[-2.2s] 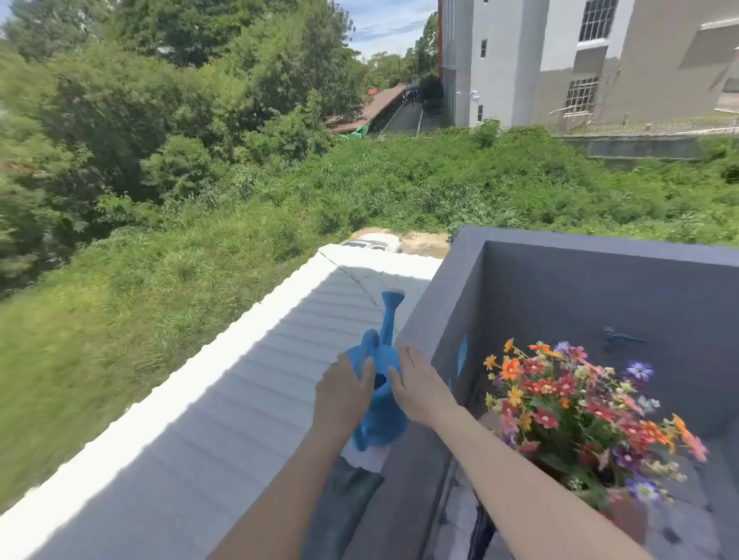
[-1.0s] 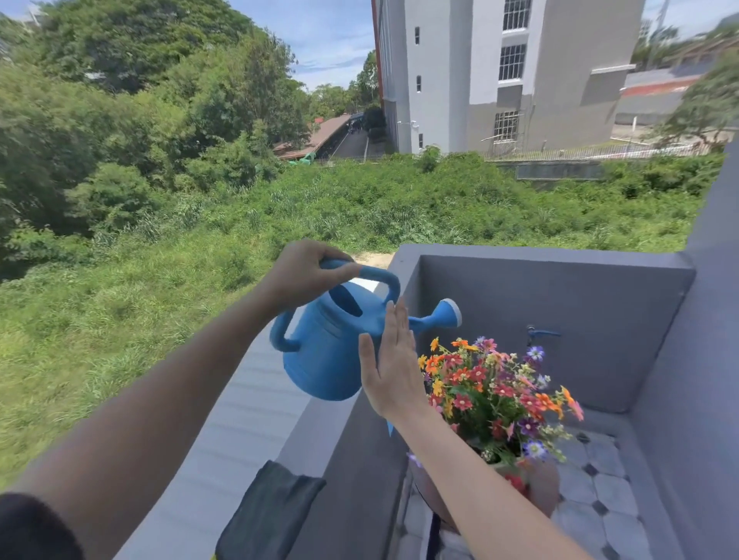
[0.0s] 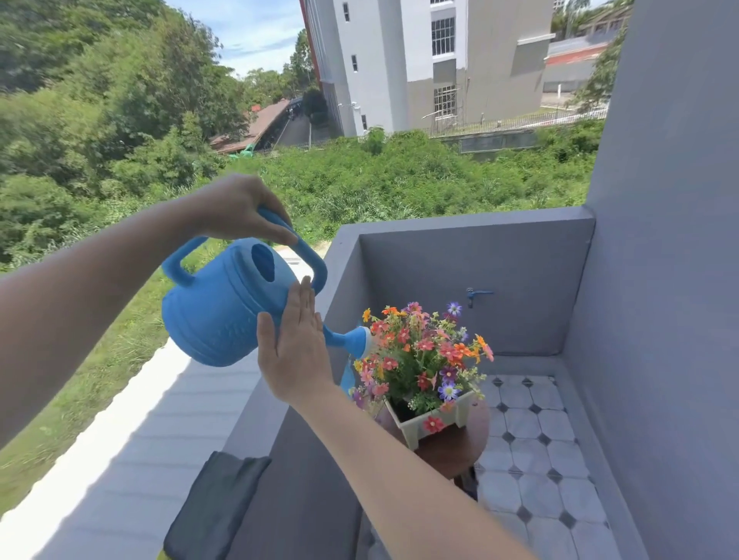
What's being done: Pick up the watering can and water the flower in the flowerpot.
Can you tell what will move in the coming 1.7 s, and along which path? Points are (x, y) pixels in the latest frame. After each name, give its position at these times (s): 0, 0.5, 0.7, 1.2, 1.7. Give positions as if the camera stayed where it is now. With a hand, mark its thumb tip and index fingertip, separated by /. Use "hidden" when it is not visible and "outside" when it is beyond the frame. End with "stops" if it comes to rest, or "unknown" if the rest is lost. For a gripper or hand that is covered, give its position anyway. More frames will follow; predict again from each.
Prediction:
blue plastic watering can: (233, 300) (240, 275) (230, 278) (240, 261) (268, 251)
left hand: (300, 242)/(294, 238) (311, 215)/(306, 209) (308, 222)/(304, 218) (316, 196)/(307, 194) (339, 183)/(329, 183)
right hand: (263, 313)/(296, 280) (271, 287)/(306, 258) (264, 293)/(299, 264) (279, 269)/(311, 244) (306, 254)/(335, 231)

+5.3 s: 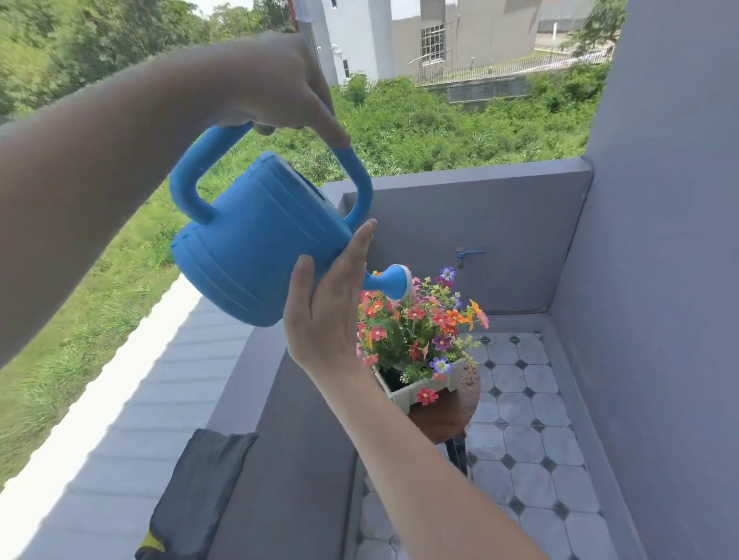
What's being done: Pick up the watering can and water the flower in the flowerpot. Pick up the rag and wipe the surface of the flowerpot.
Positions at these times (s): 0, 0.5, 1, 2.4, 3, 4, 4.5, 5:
blue plastic watering can: hidden (292, 235) (278, 277) (255, 353) stops
dark grey rag with yellow underside: (201, 491) (201, 491) (201, 491) (201, 491) (204, 505) (341, 473) (339, 425) (343, 391)

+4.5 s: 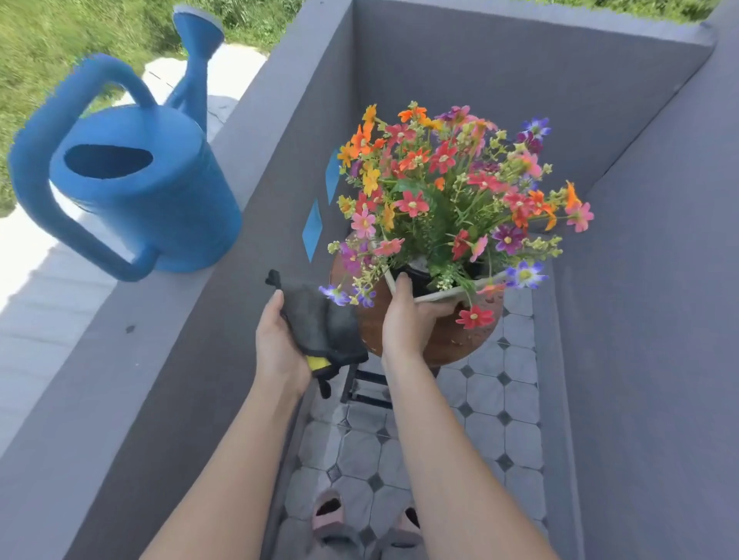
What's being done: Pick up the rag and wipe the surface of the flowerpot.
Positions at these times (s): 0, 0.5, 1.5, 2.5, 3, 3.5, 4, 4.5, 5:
dark grey rag with yellow underside: (321, 327) (337, 275) (469, 198) (455, 281) (486, 264) (405, 211) (400, 247) (406, 242) (483, 264)
pale green flowerpot with colorful flowers: (445, 237) (459, 232) (500, 201) (500, 210) (497, 204) (490, 212) (490, 216) (476, 224) (525, 200)
left hand: (285, 293)/(316, 284) (330, 250)/(329, 242) (472, 224)/(476, 194) (437, 305)/(475, 305) (485, 295)/(505, 273) (424, 238)/(404, 213) (422, 180)/(426, 213) (422, 215)/(413, 219) (487, 209)/(475, 229)
right hand: (408, 278)/(433, 295) (460, 281)/(479, 271) (512, 245)/(484, 253) (525, 241)/(498, 247) (516, 248)/(482, 250) (508, 247)/(485, 253) (524, 255)/(524, 258) (536, 245)/(527, 248) (483, 212)/(503, 245)

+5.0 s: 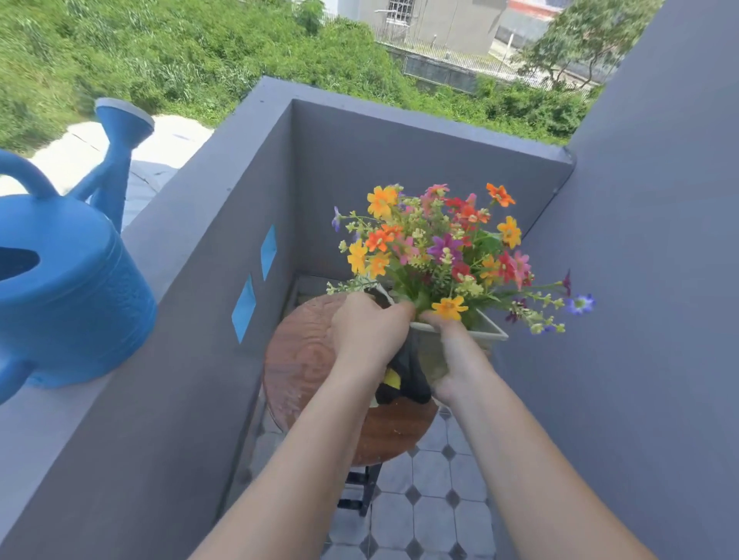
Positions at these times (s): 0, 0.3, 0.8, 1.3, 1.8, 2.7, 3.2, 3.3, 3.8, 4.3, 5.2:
dark grey rag with yellow underside: (403, 372) (405, 369) (372, 291) (399, 289) (411, 367) (341, 299) (343, 348) (326, 353) (349, 351) (394, 369) (384, 292)
pale green flowerpot with colorful flowers: (439, 300) (436, 298) (432, 312) (436, 307) (427, 300) (433, 310) (424, 315) (419, 319) (415, 311) (431, 303) (444, 303)
left hand: (408, 306)/(399, 324) (408, 296)/(405, 285) (403, 308)/(396, 301) (414, 309)/(425, 289) (417, 392)/(436, 370) (358, 315)/(347, 295) (358, 270)/(365, 288) (370, 281)/(365, 305) (361, 304)/(354, 305) (391, 295)/(378, 304) (402, 313)/(410, 282)
right hand: (406, 307)/(427, 329) (436, 315)/(433, 320) (443, 338)/(432, 339) (446, 329)/(434, 335) (453, 334)/(432, 330) (444, 346)/(431, 345) (457, 354)/(452, 340) (454, 353)/(459, 344) (451, 349)/(472, 348) (412, 298)/(451, 327) (453, 314)/(463, 319)

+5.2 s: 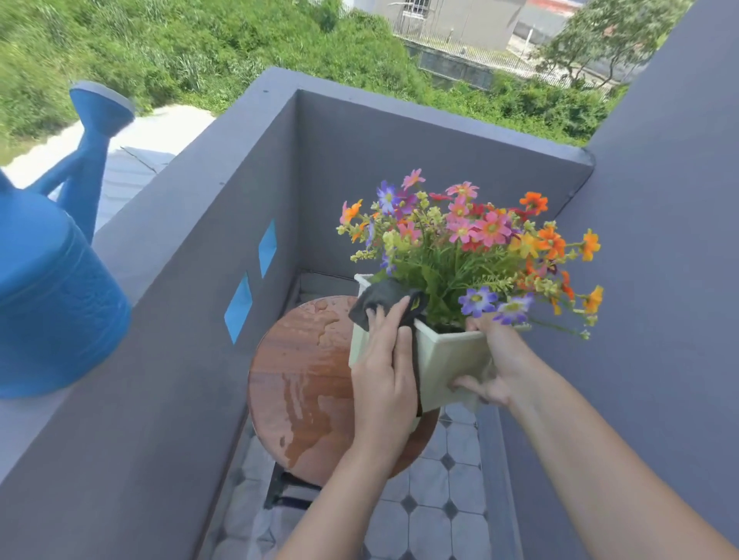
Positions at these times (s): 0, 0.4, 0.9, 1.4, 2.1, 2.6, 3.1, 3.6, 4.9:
dark grey rag with yellow underside: (386, 303) (351, 298) (347, 337) (353, 331) (370, 329) (334, 353) (319, 364) (358, 322) (337, 298)
pale green flowerpot with colorful flowers: (450, 314) (446, 316) (441, 306) (440, 305) (434, 316) (426, 328) (404, 311) (428, 312) (465, 305)
left hand: (405, 325)/(414, 292) (360, 300)/(358, 286) (349, 339)/(366, 348) (351, 337)/(360, 341) (368, 341)/(362, 314) (367, 280)/(362, 303) (332, 289)/(326, 316) (373, 309)/(372, 346) (361, 310)/(359, 287)
right hand: (460, 328)/(471, 331) (457, 339)/(468, 335) (452, 341)/(458, 338) (450, 345)/(457, 341) (444, 347)/(452, 344) (465, 366)/(481, 368) (445, 312)/(436, 315) (422, 314)/(457, 350) (485, 344)/(496, 353)

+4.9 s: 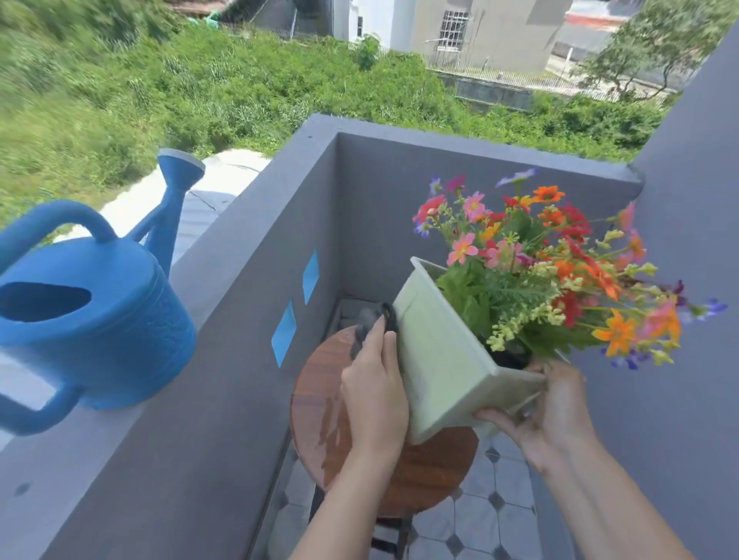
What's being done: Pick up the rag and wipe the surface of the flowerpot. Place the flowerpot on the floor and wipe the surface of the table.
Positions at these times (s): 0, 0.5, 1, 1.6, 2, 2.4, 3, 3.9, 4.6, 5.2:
dark grey rag with yellow underside: (372, 322) (386, 323) (378, 291) (394, 434) (397, 440) (410, 447) (441, 429) (397, 365) (345, 404) (350, 453)
pale green flowerpot with colorful flowers: (497, 329) (487, 306) (485, 296) (524, 266) (529, 273) (529, 265) (544, 277) (520, 284) (485, 275) (496, 288)
left hand: (394, 333)/(392, 312) (389, 335)/(388, 317) (381, 304)/(387, 296) (413, 472)/(416, 429) (403, 510)/(412, 456) (432, 484)/(426, 437) (475, 426)/(465, 387) (400, 339)/(366, 317) (362, 387)/(300, 373) (373, 439)/(299, 432)
right hand: (519, 368)/(531, 378) (510, 336)/(520, 346) (513, 333)/(520, 339) (545, 305)/(568, 319) (549, 305)/(576, 317) (545, 294)/(574, 311) (563, 303)/(594, 312) (536, 313)/(565, 320) (499, 304)/(531, 310) (516, 323)/(547, 329)

